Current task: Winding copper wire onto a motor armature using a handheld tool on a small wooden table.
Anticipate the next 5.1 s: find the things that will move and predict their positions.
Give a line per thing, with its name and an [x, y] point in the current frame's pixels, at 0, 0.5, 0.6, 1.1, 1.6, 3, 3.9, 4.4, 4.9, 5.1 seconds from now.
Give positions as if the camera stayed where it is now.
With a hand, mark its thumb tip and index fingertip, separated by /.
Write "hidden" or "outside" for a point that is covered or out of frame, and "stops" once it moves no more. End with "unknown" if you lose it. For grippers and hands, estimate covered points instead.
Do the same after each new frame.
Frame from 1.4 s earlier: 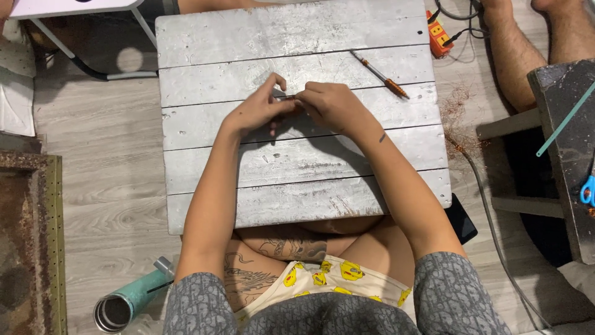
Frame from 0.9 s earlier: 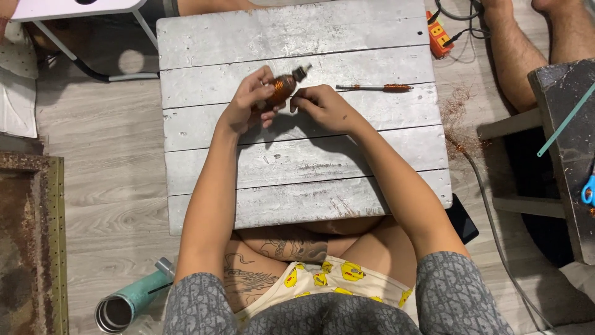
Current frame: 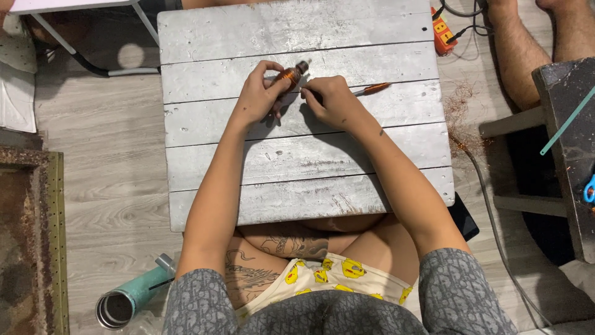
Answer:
copper-wound motor armature: [286, 81] [287, 70] [285, 69] [256, 56] [207, 50] [206, 50] [264, 68] [269, 78] [285, 107] [291, 110]
pen-like tool wrapped with copper wire: [363, 91] [363, 91] [363, 91] [322, 77] [335, 69] [366, 55] [371, 58] stops
left hand: [288, 81]/[281, 71] [295, 73]/[296, 70] [293, 72]/[294, 79] [256, 56]/[265, 59] [200, 46]/[212, 40] [198, 47]/[216, 36] [267, 61]/[273, 66] [268, 72]/[270, 66] [282, 100]/[287, 96] [291, 108]/[290, 95]
right hand: [305, 90]/[303, 95] [307, 88]/[302, 89] [307, 86]/[304, 85] [322, 83]/[319, 75] [339, 74]/[332, 66] [373, 60]/[376, 60] [283, 83]/[282, 90] [284, 92]/[285, 105] [302, 80]/[298, 85] [305, 79]/[302, 83]

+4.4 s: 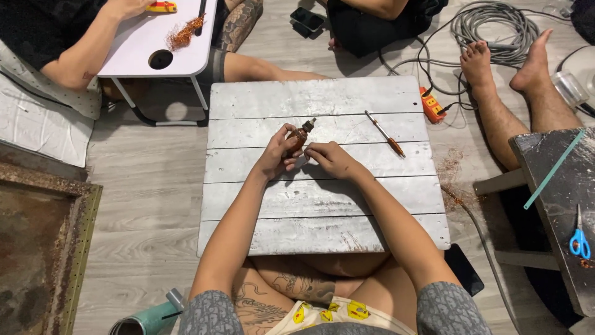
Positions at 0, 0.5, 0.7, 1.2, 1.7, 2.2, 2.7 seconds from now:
copper-wound motor armature: [297, 140] [308, 163] [312, 165] [302, 152] [295, 134] [305, 164] [305, 148]
left hand: [296, 135]/[297, 131] [306, 157]/[309, 154] [313, 164]/[312, 153] [311, 150]/[313, 150] [298, 130]/[299, 132] [305, 165]/[304, 155] [310, 153]/[307, 147]
right hand: [308, 150]/[308, 161] [322, 142]/[319, 146] [325, 142]/[323, 145] [314, 144]/[310, 144] [312, 146]/[308, 143] [321, 145]/[319, 147] [313, 143]/[312, 143]

